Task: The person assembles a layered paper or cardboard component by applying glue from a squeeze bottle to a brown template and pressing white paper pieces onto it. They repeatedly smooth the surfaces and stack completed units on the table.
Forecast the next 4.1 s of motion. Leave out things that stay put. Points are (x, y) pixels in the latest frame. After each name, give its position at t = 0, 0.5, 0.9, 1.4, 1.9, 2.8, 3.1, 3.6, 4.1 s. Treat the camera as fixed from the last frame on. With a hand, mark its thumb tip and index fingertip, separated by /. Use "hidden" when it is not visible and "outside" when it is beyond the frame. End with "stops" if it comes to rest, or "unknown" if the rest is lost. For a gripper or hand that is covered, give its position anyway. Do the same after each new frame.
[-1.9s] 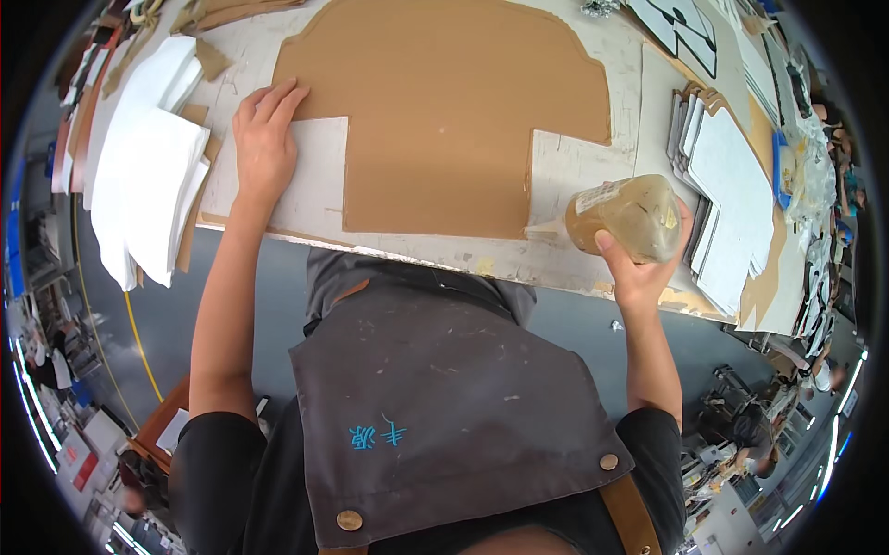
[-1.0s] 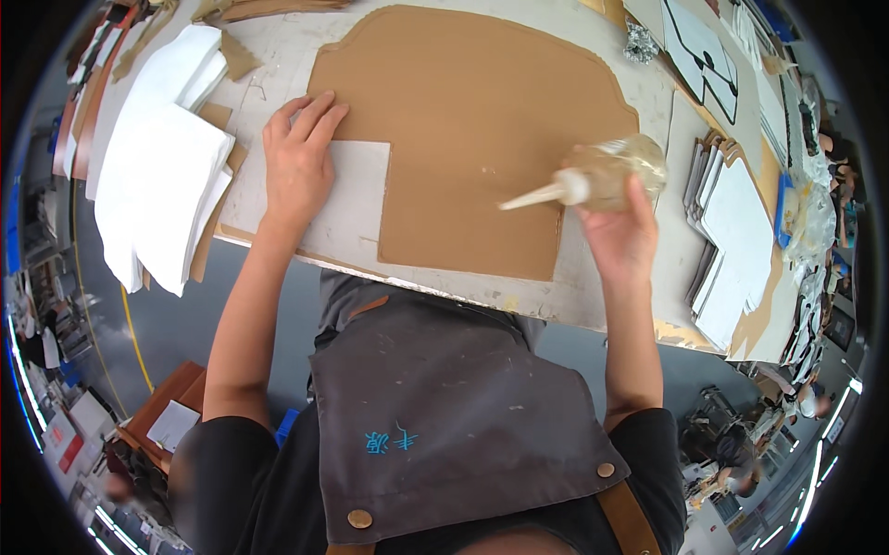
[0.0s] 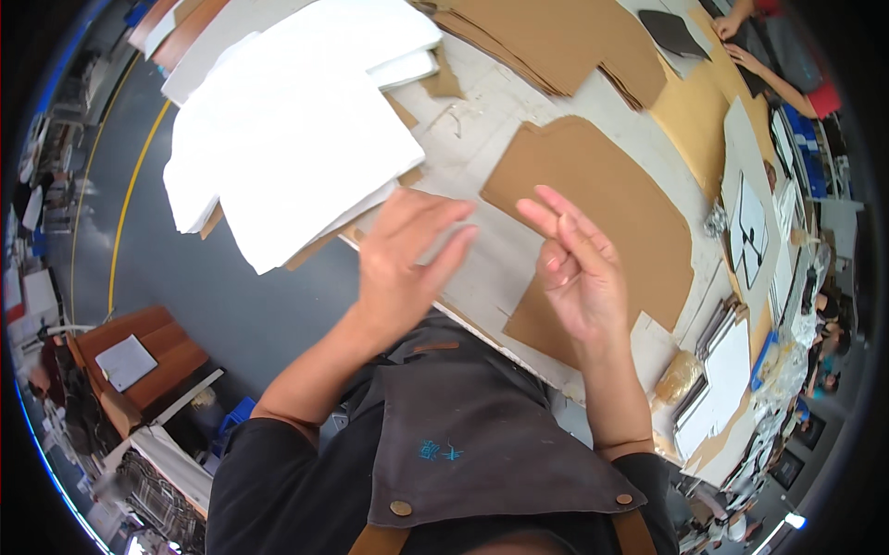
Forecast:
white T-shaped paper sheet: (292, 122) (292, 122) (292, 122) (288, 132) (293, 120) (298, 105) (299, 99) (291, 96) (285, 87)
left hand: (458, 228)/(465, 206) (431, 212)/(430, 208) (408, 221)/(400, 221) (388, 193)/(384, 176) (332, 131)/(332, 131) (226, 111)/(225, 113) (221, 105)/(215, 99) (265, 149)/(257, 139) (204, 198)/(200, 166)
right hand: (572, 216)/(538, 192) (476, 234)/(468, 183) (480, 226)/(450, 202) (466, 205)/(455, 196) (384, 158)/(407, 107) (333, 39)/(343, 42) (322, 33)/(336, 30) (315, 42)/(319, 11) (395, 46)/(366, 29)

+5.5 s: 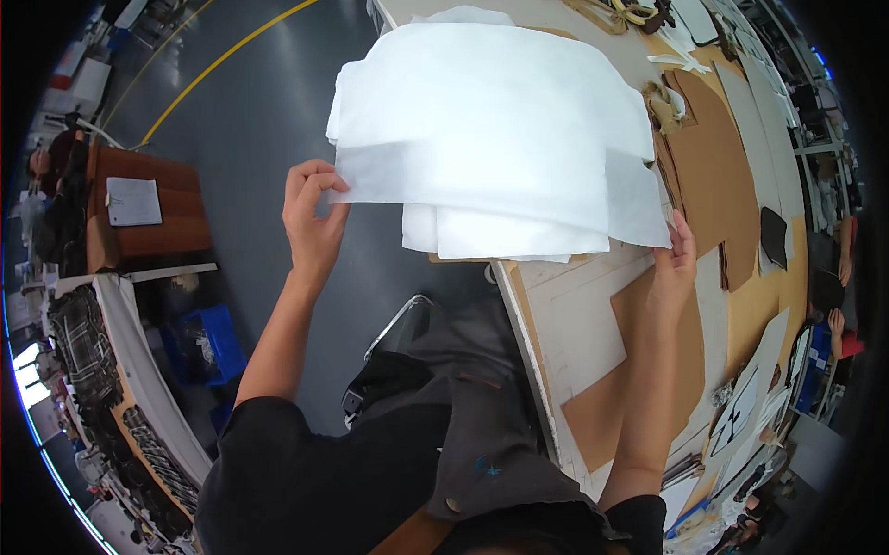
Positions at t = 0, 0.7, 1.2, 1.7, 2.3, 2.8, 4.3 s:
white T-shaped paper sheet: (493, 153) (489, 156) (499, 164) (508, 170) (623, 276) (672, 372) (659, 365)
left hand: (343, 190)/(340, 183) (312, 178)/(323, 159) (321, 159)/(327, 146) (335, 157)/(341, 141) (494, 207)/(520, 178) (645, 298)/(666, 289) (636, 285)/(655, 278)
right hand: (659, 244)/(670, 213) (491, 276)/(480, 228) (642, 201)/(662, 177) (638, 195)/(656, 174) (711, 338)/(715, 323) (698, 452)/(705, 445) (688, 445)/(694, 437)

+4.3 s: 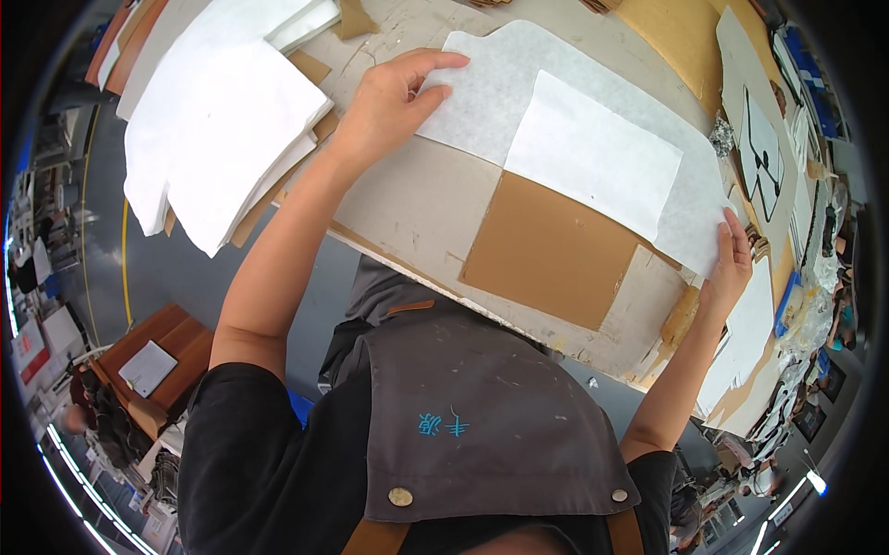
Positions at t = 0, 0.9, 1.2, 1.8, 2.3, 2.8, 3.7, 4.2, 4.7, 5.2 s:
white T-shaped paper sheet: (590, 150) (587, 151) (587, 152) (586, 151) (578, 146) (580, 144) (584, 149) (587, 149) (574, 140) (577, 152)
left hand: (446, 91)/(463, 64) (384, 146)/(414, 131) (383, 147)/(412, 132) (498, 176)/(551, 171) (598, 232)/(630, 232) (599, 229)/(633, 232) (662, 233)/(678, 213) (661, 228)/(677, 212) (659, 225)/(693, 209) (483, 147)/(474, 82)
right hand: (723, 225)/(725, 211) (720, 224)/(722, 210) (718, 224)/(720, 210) (695, 224)/(702, 202) (679, 239)/(699, 202) (684, 244)/(704, 212) (646, 283)/(671, 261) (646, 281)/(671, 259) (670, 249)/(690, 225) (676, 241)/(689, 213)

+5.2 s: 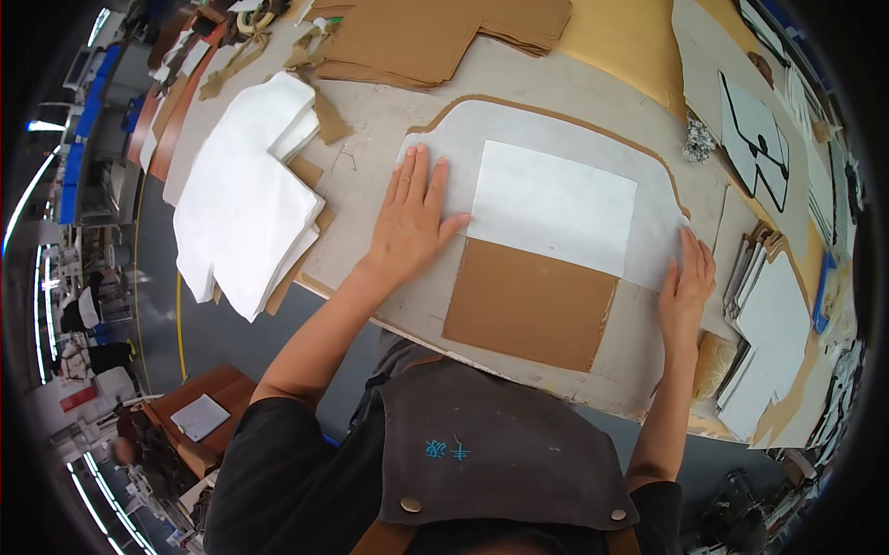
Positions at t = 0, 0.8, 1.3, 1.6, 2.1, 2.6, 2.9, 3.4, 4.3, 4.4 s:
white T-shaped paper sheet: (553, 201) (553, 201) (552, 202) (553, 200) (552, 219) (550, 230) stops
left hand: (461, 215)/(441, 159) (458, 178)/(471, 153) (489, 159)/(497, 143) (501, 171)/(503, 164) (455, 303)/(470, 290) (440, 330)/(455, 328) (438, 338)/(454, 331) (435, 330)/(452, 319) (416, 336)/(440, 328) (416, 336)/(442, 327)
right hand: (676, 265)/(685, 232) (684, 267)/(694, 226) (669, 244)/(679, 205) (631, 214)/(645, 174) (622, 345)/(615, 323) (589, 369)/(586, 346) (579, 377)/(582, 348) (590, 379)/(588, 352) (588, 389)/(588, 358) (599, 391)/(600, 360)

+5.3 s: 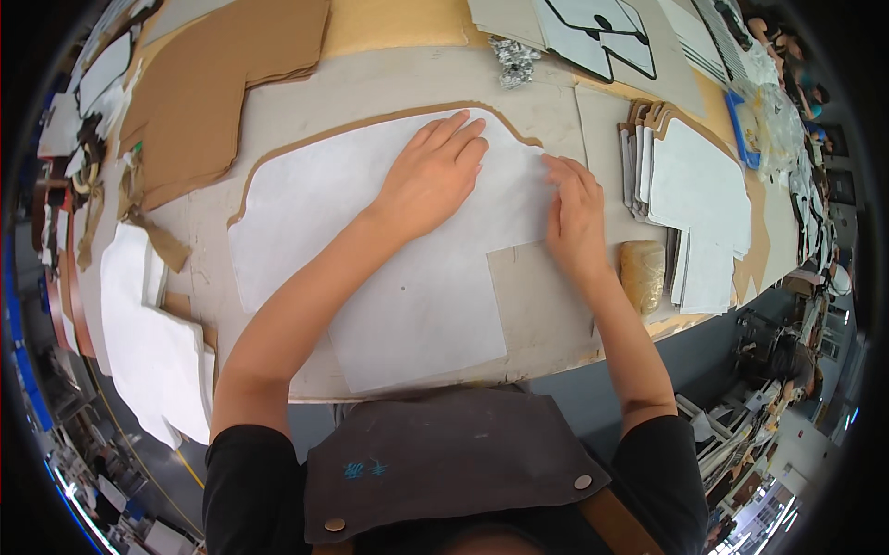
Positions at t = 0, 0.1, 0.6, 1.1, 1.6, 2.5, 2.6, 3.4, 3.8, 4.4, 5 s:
crumpled silver foil ball: (514, 61) (514, 61) (514, 61) (514, 61) (514, 61) (514, 61) (514, 61) (526, 134) (565, 99) (573, 86) (573, 86)
left hand: (473, 169)/(478, 150) (484, 162)/(490, 143) (479, 155)/(481, 125) (456, 150)/(448, 108) (283, 200)/(251, 162) (270, 214)/(246, 174) (266, 198)/(239, 158) (492, 169)/(495, 140) (489, 165)/(493, 137) (491, 155)/(510, 133) (484, 139)/(500, 136)
right hand: (561, 202)/(548, 165) (560, 204)/(547, 168) (553, 205)/(543, 174) (555, 176)/(559, 137) (493, 167)/(490, 122) (520, 140)/(524, 96) (534, 120)/(538, 80) (543, 149)/(537, 137) (579, 109)/(576, 96) (566, 143)/(561, 113) (543, 187)/(539, 154)

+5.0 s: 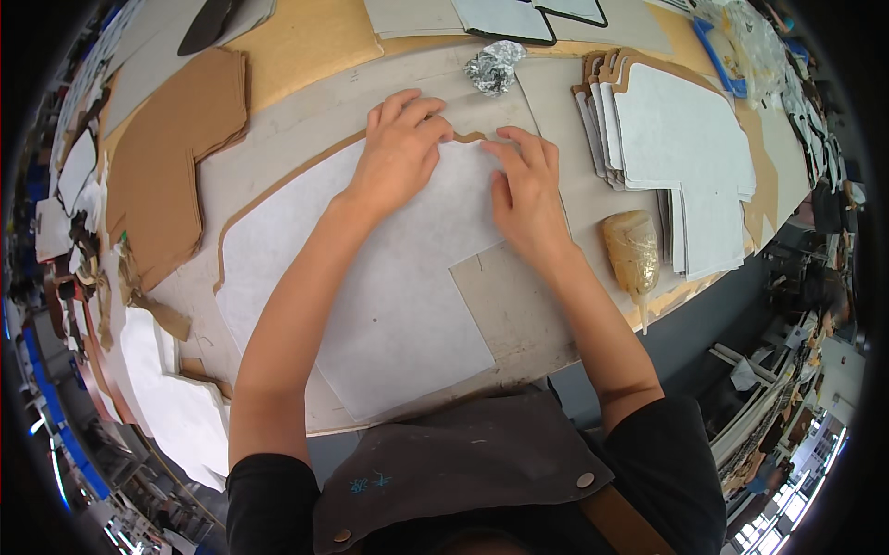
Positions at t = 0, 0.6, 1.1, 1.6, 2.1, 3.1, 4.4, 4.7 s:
glue squeeze bottle: (631, 251) (631, 251) (661, 179) (549, 53) (529, 59) (507, 52) (648, 248) (648, 248)
left hand: (428, 146)/(443, 138) (431, 145)/(448, 134) (418, 151)/(443, 141) (415, 162)/(440, 153) (419, 159)/(441, 152) (413, 158)/(436, 145) (313, 183)/(296, 156) (304, 175)/(292, 165)
right hand: (502, 179)/(487, 146) (579, 208)/(578, 159) (661, 184)/(660, 131) (520, 64)/(540, 41) (496, 75)/(526, 42) (472, 62)/(510, 31) (523, 179)/(534, 127) (434, 127)/(442, 83)

